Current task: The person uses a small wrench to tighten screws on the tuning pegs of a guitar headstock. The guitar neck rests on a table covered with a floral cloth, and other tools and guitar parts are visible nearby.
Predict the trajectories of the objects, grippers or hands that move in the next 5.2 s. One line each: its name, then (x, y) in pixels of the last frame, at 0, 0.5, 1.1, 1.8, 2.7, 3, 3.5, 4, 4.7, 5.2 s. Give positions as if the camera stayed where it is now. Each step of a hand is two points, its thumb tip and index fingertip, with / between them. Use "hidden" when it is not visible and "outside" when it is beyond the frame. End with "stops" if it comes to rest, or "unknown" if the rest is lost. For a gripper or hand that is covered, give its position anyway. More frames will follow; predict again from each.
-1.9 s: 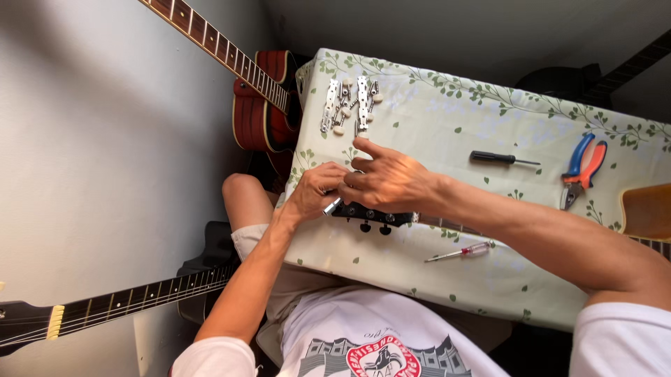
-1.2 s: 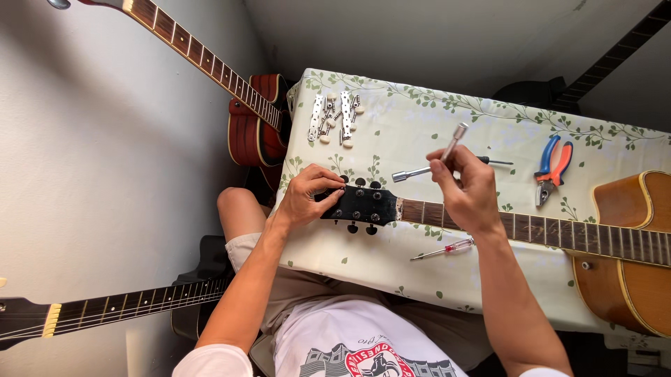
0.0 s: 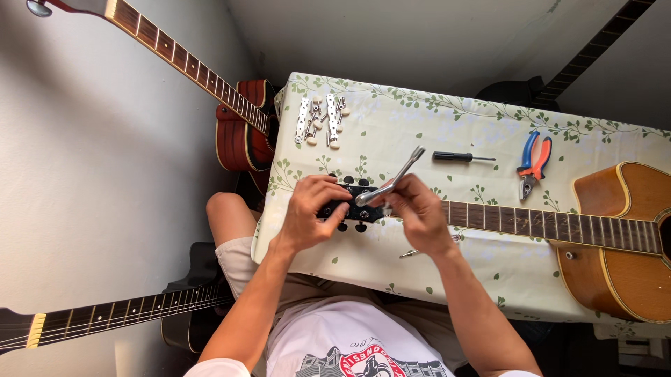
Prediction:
silver Y-shaped socket wrench: (393, 185) (362, 205) (357, 210) (356, 208) (359, 207) (354, 210) stops
left hand: (346, 204)/(350, 200) (363, 221)/(355, 211) (366, 219)/(357, 210) (361, 218)/(358, 211) (360, 217)/(356, 214) (360, 213)/(357, 210) (361, 216)/(359, 211) (364, 220)/(361, 208) (357, 217)/(358, 210) (368, 222)/(358, 209)
right hand: (389, 195)/(382, 193) (358, 209)/(351, 208) (357, 216)/(362, 214) (354, 214)/(353, 212) (354, 214)/(354, 213) (351, 214)/(356, 209) (351, 215)/(356, 210) (354, 216)/(354, 210) (358, 214)/(354, 211) (375, 226)/(357, 211)

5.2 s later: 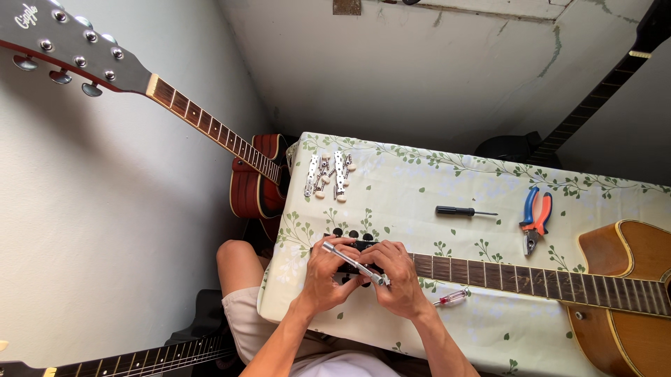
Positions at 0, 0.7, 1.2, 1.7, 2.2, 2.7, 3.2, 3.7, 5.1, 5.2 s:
right hand: (379, 279)/(361, 265) (364, 267)/(359, 264) (358, 267)/(357, 264) stops

